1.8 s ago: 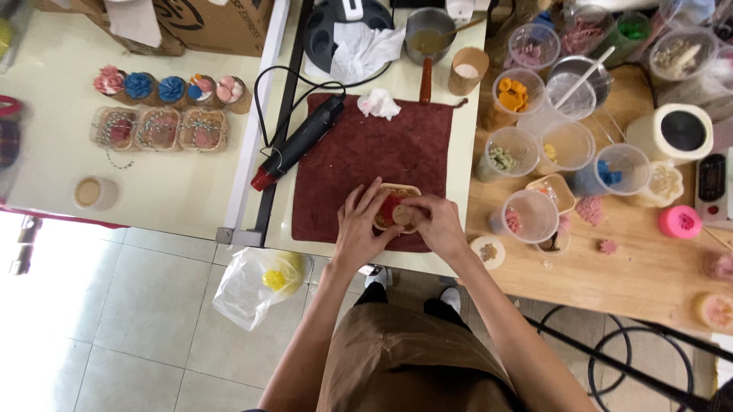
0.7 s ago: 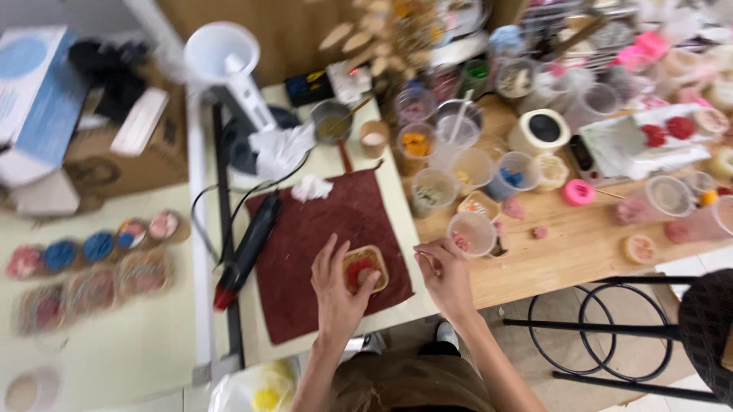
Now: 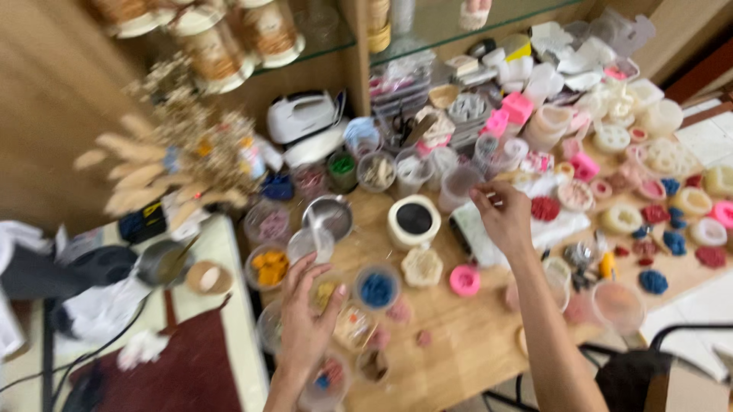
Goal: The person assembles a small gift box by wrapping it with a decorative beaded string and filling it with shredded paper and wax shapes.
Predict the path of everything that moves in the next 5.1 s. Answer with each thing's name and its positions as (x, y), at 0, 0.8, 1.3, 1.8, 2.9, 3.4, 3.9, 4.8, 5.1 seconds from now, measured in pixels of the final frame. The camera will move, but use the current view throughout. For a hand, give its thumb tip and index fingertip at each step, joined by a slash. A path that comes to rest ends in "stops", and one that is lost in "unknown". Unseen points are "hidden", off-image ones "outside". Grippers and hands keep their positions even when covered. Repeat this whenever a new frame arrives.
clear plastic lid: hidden hidden (466, 58) (457, 163) outside outside outside stops
left hand: (341, 289)/(327, 268) (393, 189)/(381, 183) (408, 197)/(397, 190) (379, 260)/(370, 247) outside outside outside (264, 380)/(259, 363) (373, 306)/(368, 293)
right hand: (474, 192)/(477, 190) (430, 83)/(456, 54) (462, 69)/(480, 62) (488, 183)/(473, 154) outside outside outside (442, 295)/(437, 296) (528, 174)/(525, 171)

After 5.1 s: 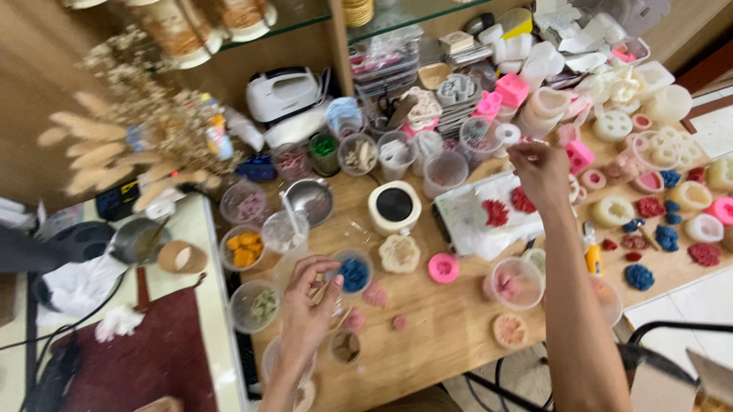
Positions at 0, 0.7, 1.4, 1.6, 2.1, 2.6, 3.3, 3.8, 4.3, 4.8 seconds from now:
small woven gift basket with red wax flower: (163, 406) (163, 406) (163, 406) (163, 406) (163, 406) (163, 406) (163, 406) (163, 406) outside (42, 410)
clear plastic lid: (163, 405) (163, 405) (163, 405) (163, 405) (163, 405) (163, 405) (163, 405) (163, 405) outside (42, 406)
striped decorative string: hidden hidden (501, 105) (471, 111) (361, 173) (158, 363) outside outside (162, 406) (33, 397)
left hand: (338, 281)/(335, 268) (459, 183)/(454, 171) (414, 139)/(415, 143) (374, 135)/(381, 136) (282, 191)/(297, 199) outside outside outside outside (35, 401)/(60, 367)
right hand: (515, 155)/(513, 152) (473, 141)/(467, 135) (604, 49)/(594, 59) (590, 66)/(580, 68) (429, 170)/(434, 152) (208, 299)/(204, 307) outside outside (182, 400)/(181, 406) outside

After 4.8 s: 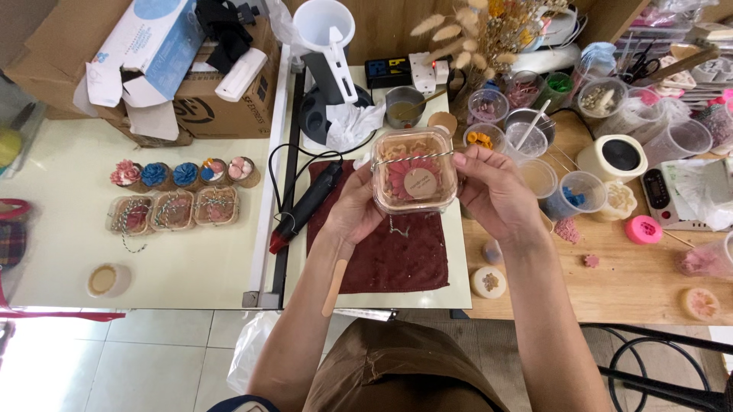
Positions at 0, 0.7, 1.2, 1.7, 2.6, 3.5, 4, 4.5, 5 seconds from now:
small woven gift basket with red wax flower: (413, 172) (399, 183) (399, 186) (384, 194) (376, 213) (371, 235) (380, 249) (379, 243) (374, 228)
clear plastic lid: (413, 169) (398, 180) (398, 182) (383, 191) (375, 212) (371, 234) (380, 248) (378, 242) (374, 227)
striped decorative string: (413, 159) (396, 164) (395, 171) (383, 177) (382, 206) (374, 231) (385, 245) (380, 240) (380, 225)
round kraft paper tag: (420, 183) (406, 191) (407, 195) (391, 203) (371, 223) (364, 246) (373, 259) (371, 254) (370, 239)
left hand: (378, 172)/(389, 159) (363, 195)/(391, 177) (362, 201)/(394, 174) (350, 196)/(386, 181) (322, 219)/(363, 199) (354, 229)/(366, 217) (368, 243)/(375, 233) (362, 236)/(372, 231) (365, 227)/(369, 214)
right hand: (461, 155)/(463, 163) (435, 188)/(430, 180) (436, 202)/(433, 194) (395, 233)/(392, 214) (410, 211)/(406, 212) (398, 228)/(395, 228) (394, 219)/(393, 220) (400, 213)/(395, 225) (401, 229)/(403, 227)

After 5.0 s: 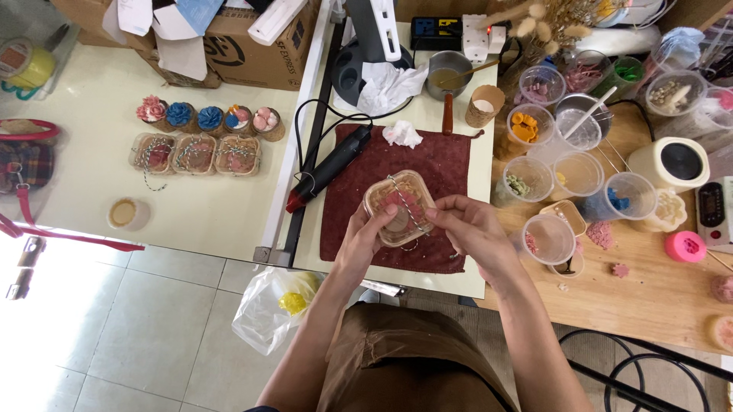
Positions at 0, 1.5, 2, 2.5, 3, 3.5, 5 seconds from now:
small woven gift basket with red wax flower: (400, 208) (407, 201) (404, 196) (411, 207) (427, 214) (431, 218) (413, 203)
clear plastic lid: (400, 207) (407, 200) (404, 193) (411, 206) (427, 213) (431, 217) (413, 202)
striped decorative string: (407, 206) (412, 200) (408, 194) (418, 206) (434, 218) (440, 219) (421, 202)
round kraft paper tag: (394, 220) (398, 208) (396, 201) (402, 211) (416, 220) (420, 221) (405, 211)
left hand: (392, 206)/(396, 192) (401, 220)/(392, 196) (399, 219)/(395, 196) (371, 197)/(413, 194) (394, 207)/(430, 203) (391, 202)/(437, 199) (383, 198)/(420, 188)
right hand: (429, 214)/(430, 211) (434, 203)/(436, 210) (435, 211)/(434, 218) (432, 194)/(429, 181) (411, 254)/(423, 176) (417, 254)/(435, 181) (448, 214)/(441, 224)

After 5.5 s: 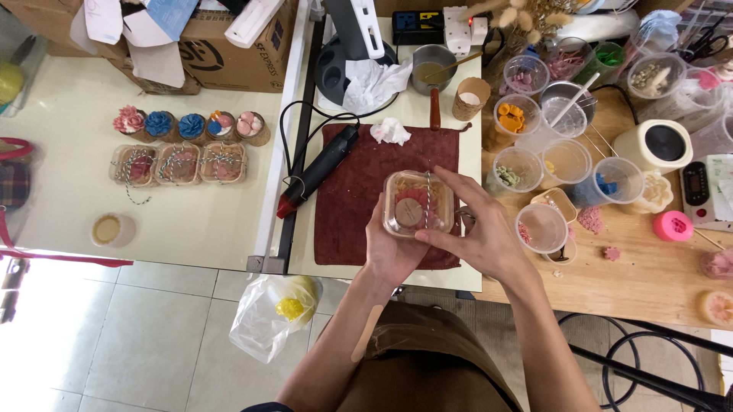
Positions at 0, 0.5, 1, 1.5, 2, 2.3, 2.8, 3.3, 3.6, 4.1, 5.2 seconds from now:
small woven gift basket with red wax flower: (418, 205) (410, 206) (369, 209) (374, 219) (406, 204) (412, 211) (400, 227) (407, 223) (407, 227) (400, 223) (381, 191)
clear plastic lid: (418, 204) (410, 204) (369, 208) (374, 217) (406, 201) (412, 209) (400, 227) (407, 222) (407, 226) (400, 222) (372, 186)
striped decorative string: (428, 203) (415, 203) (369, 206) (374, 217) (413, 202) (416, 209) (403, 227) (411, 222) (409, 225) (404, 222) (412, 201)
round kraft paper tag: (408, 212) (398, 211) (359, 216) (364, 225) (395, 211) (402, 218) (393, 234) (399, 227) (400, 232) (392, 229) hidden
left hand: (384, 191)/(421, 181) (361, 191)/(419, 182) (330, 193)/(380, 179) (333, 207)/(374, 196) (397, 251)/(407, 229) (374, 220)/(380, 212) (394, 214)/(392, 214) (405, 210)/(397, 197) (403, 256)/(387, 201) (395, 256)/(369, 226) (367, 215)/(363, 176)
right hand: (415, 242)/(435, 166) (422, 239)/(449, 166) (437, 215)/(439, 211) (400, 219)/(401, 222) (434, 190)/(447, 190) (439, 203)/(453, 199) (419, 216)/(419, 218) (423, 225)/(447, 238) (421, 221)/(439, 246) (419, 223)/(434, 245) (446, 198)/(445, 226)

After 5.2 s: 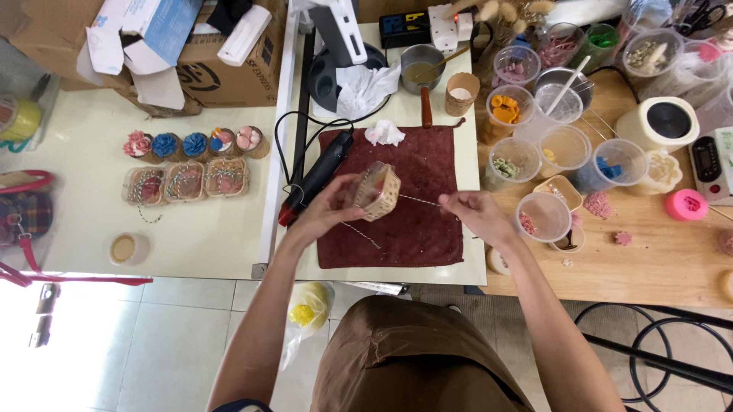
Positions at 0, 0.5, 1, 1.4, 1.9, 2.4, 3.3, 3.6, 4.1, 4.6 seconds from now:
small woven gift basket with red wax flower: (378, 191) (366, 177) (397, 212) (411, 206) (445, 130) (442, 115) (376, 147) (362, 147) (371, 157) (363, 157)
clear plastic lid: (369, 187) (357, 170) (397, 210) (410, 205) (443, 125) (442, 108) (374, 141) (358, 139) (368, 147) (361, 150)
striped decorative string: (410, 198) (397, 197) (406, 213) (414, 203) (452, 114) (434, 163) (396, 166) (383, 173) (372, 157) (361, 156)
round kraft paper tag: hidden hidden (389, 216) (402, 215) (436, 138) (430, 121) hidden hidden hidden hidden
left hand: (365, 216)/(361, 178) (348, 198)/(351, 159) (401, 243)/(382, 194) (418, 239)/(380, 187) (407, 156)/(417, 139) (405, 200)/(414, 205) (394, 176)/(376, 130) (351, 176)/(376, 136) (364, 191)/(387, 141) (352, 193)/(374, 147)
right hand: (444, 193)/(447, 221) (420, 226)/(415, 226) (435, 232)/(436, 234) (422, 201)/(418, 184) (475, 93)/(450, 101) (475, 86)/(448, 94) (443, 145)/(416, 150) (423, 193)/(417, 189) (424, 165)/(431, 168) (387, 201)/(392, 181)

